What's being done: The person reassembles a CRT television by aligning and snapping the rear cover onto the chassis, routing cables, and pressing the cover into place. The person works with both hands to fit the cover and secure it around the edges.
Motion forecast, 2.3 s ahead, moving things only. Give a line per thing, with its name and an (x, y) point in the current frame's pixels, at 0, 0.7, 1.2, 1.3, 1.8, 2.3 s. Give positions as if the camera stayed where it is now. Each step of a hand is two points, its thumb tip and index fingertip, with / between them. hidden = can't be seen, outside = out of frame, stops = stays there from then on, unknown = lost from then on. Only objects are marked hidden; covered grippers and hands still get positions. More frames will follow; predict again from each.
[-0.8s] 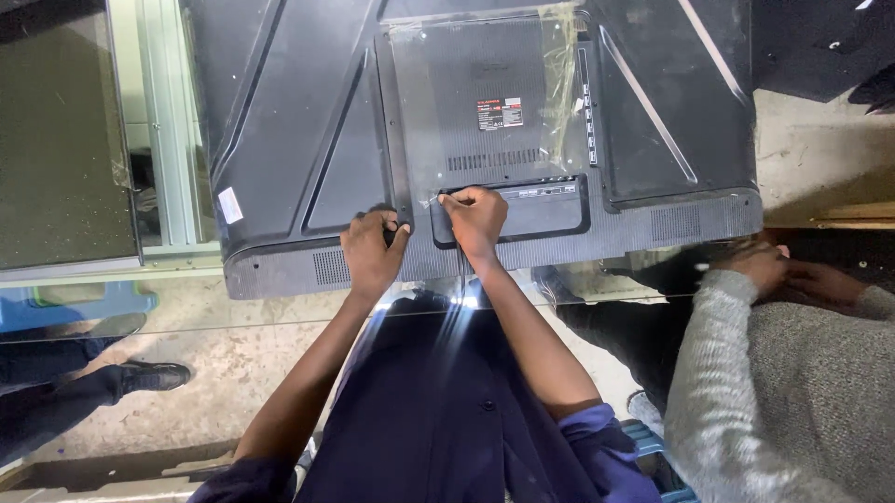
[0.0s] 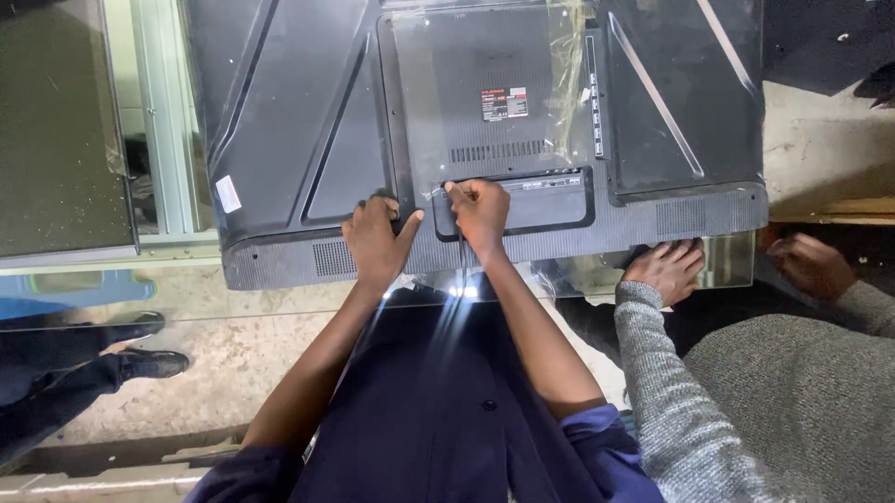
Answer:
left hand: (418, 212)/(395, 211) (428, 216)/(396, 209) (428, 217)/(399, 208) (430, 217)/(399, 205) (599, 187)/(634, 157) (620, 189)/(636, 158)
right hand: (450, 188)/(450, 195) (550, 193)/(554, 180) (603, 220)/(625, 193) (604, 219)/(627, 192) (627, 215)/(656, 191) (591, 263)/(655, 228)

